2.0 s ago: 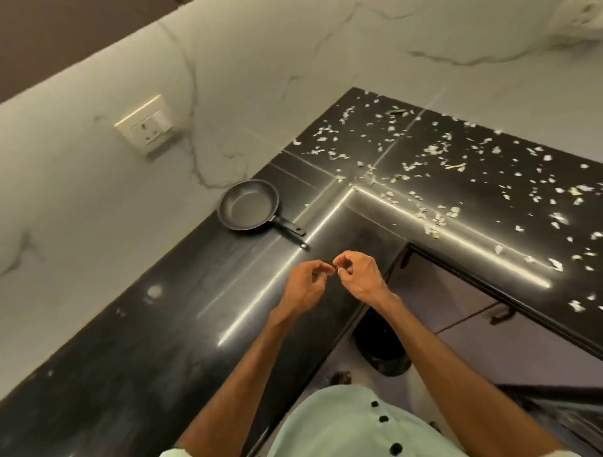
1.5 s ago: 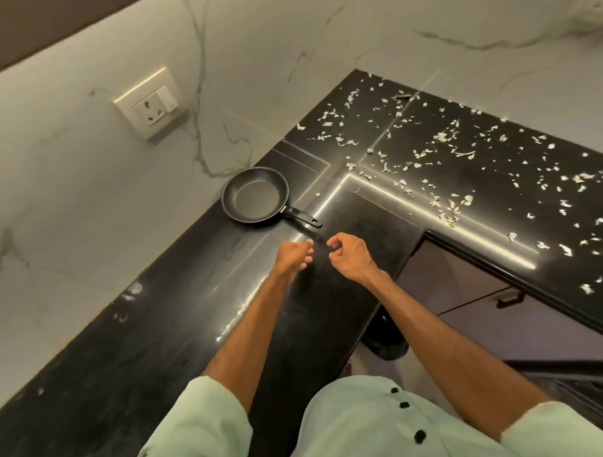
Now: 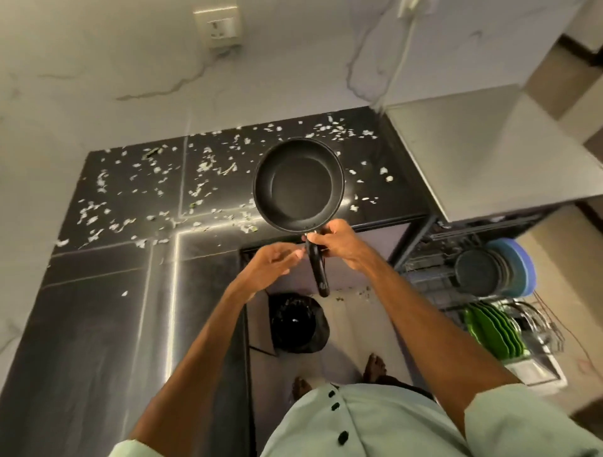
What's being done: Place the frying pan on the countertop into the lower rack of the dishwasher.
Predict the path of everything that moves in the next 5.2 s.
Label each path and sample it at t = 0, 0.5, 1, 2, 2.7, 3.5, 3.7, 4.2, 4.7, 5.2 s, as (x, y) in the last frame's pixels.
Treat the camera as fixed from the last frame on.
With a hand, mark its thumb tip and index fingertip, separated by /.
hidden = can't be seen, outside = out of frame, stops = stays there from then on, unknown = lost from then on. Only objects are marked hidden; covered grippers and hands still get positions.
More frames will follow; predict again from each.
blue frying pan with black handle: (300, 187) (434, 221) (511, 247) (511, 257) (452, 283) (446, 290) (447, 297) (442, 296) (442, 294) (449, 290)
left hand: (300, 255)/(303, 255) (405, 216)/(413, 200) (486, 240)/(504, 231) (497, 259)/(496, 243) (453, 292)/(451, 274) (456, 289)/(450, 275) (456, 289)/(451, 275) (450, 290)/(448, 280) (451, 291)/(451, 278) (459, 285)/(458, 274)
right hand: (310, 239)/(308, 241) (475, 256)/(463, 250) (536, 268)/(523, 254) (532, 258)/(527, 251) (468, 284)/(468, 280) (464, 276)/(458, 281) (464, 281)/(459, 285) (460, 279)/(457, 284) (462, 281)/(458, 283) (477, 288)/(475, 287)

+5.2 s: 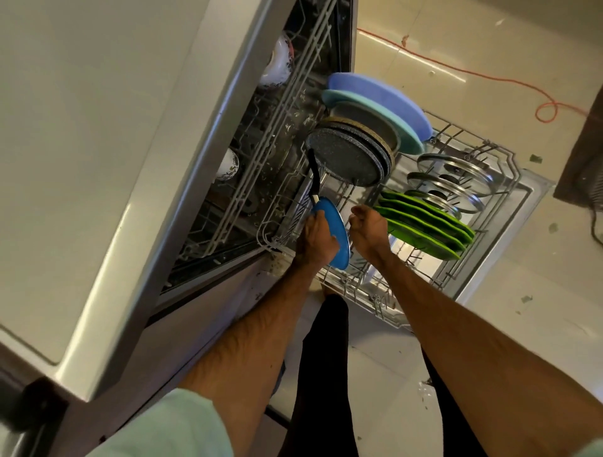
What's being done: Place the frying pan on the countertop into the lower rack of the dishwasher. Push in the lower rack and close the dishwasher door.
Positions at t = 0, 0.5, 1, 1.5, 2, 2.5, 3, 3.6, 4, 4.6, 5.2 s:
lower dishwasher wire rack: (388, 212) (388, 212) (388, 212) (388, 212) (388, 202) (347, 183) (302, 160) (276, 153) (263, 148) stops
silver dishwasher door: (438, 250) (438, 250) (438, 250) (438, 250) (438, 250) (438, 250) (438, 250) (438, 250) (438, 250) (438, 250) (418, 226)
left hand: (332, 236)/(320, 212) (390, 261)/(375, 242) (446, 326)/(446, 320) (474, 286)/(484, 293) (454, 269)/(455, 267) (405, 245)/(405, 242) (344, 211)/(342, 206) (304, 191)/(290, 177) (344, 205)/(332, 194) (491, 286)/(500, 286) (456, 285)/(457, 285)
right hand: (357, 218)/(354, 212) (428, 259)/(417, 256) (488, 297)/(477, 289) (516, 242)/(505, 241) (485, 222)/(480, 219) (440, 198)/(435, 197) (368, 165)/(361, 162) (342, 166)/(335, 163) (377, 181)/(368, 183) (534, 273)/(525, 273) (488, 244)/(484, 243)

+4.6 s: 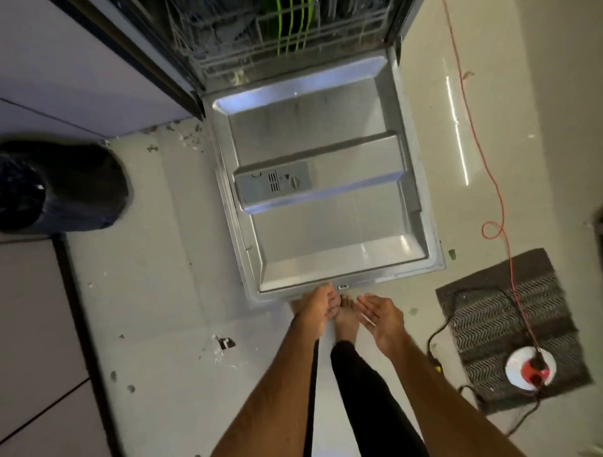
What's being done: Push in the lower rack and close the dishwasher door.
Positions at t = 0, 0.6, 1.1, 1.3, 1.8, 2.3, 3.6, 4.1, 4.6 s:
silver dishwasher door: (322, 177) (329, 193) (333, 189) (338, 176) outside outside outside outside outside
left hand: (331, 285)/(336, 290) (311, 274)/(312, 277) (302, 285)/(309, 292) (272, 276)/(293, 284) outside unknown
right hand: (368, 302)/(362, 298) (363, 263)/(362, 264) (383, 272)/(378, 277) (410, 251)/(404, 260) outside unknown

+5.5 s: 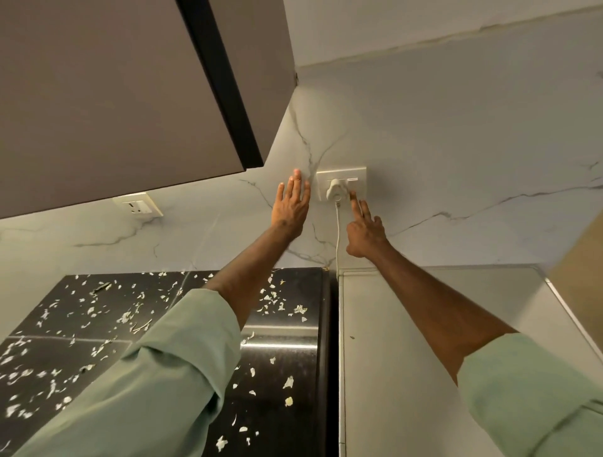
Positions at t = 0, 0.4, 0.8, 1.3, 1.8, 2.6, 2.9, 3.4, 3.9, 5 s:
left hand: (294, 220)/(305, 179) (291, 215)/(307, 178) (298, 216)/(308, 180) (311, 264)/(307, 232) outside outside outside outside outside outside
right hand: (348, 246)/(353, 239) (351, 249)/(354, 237) (378, 267)/(378, 254) (404, 366)/(405, 345) outside outside outside outside outside outside

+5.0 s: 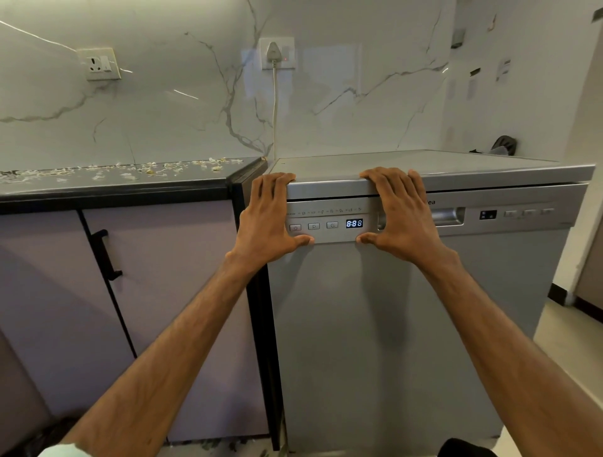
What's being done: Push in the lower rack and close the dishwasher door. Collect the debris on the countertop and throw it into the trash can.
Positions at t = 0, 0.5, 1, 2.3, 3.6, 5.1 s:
white vegetable scraps: (174, 170) (174, 170) (174, 170) (174, 170) (174, 170) (163, 188)
left hand: (317, 237)/(291, 180) (316, 236)/(290, 180) (316, 242)/(290, 179) (319, 227)/(287, 177) (97, 105)/(105, 114) (158, 164)/(149, 159)
right hand: (354, 240)/(367, 176) (354, 240)/(368, 175) (354, 244)/(368, 175) (356, 219)/(368, 169) (188, 120)/(207, 124) (129, 172)/(174, 162)

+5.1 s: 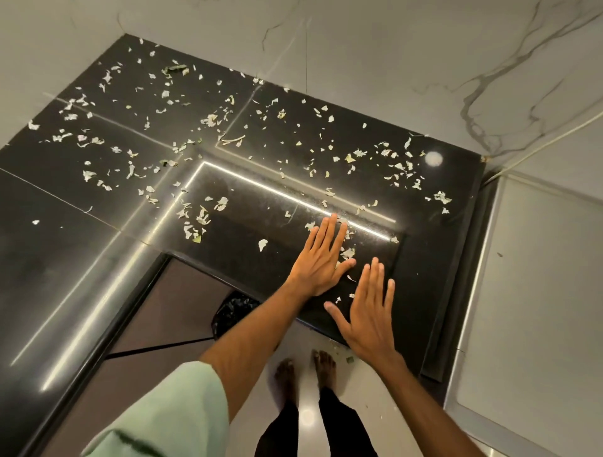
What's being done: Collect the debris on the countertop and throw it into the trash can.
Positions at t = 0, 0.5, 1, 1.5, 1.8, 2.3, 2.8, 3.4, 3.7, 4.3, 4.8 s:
white vegetable scraps: (345, 247) (342, 228) (344, 227) (342, 228) (339, 215) stops
left hand: (352, 260)/(341, 223) (279, 239)/(247, 219) (332, 224)/(337, 202) (305, 212)/(302, 191) stops
right hand: (329, 303)/(370, 268) (342, 208)/(376, 189) (350, 233)/(356, 208) (327, 240)/(371, 220) (352, 196)/(384, 176) (363, 198)/(391, 185) (347, 221)/(387, 207) (391, 158)/(418, 148) (384, 166)/(392, 153) (385, 162)/(384, 158) (354, 182)/(352, 164)

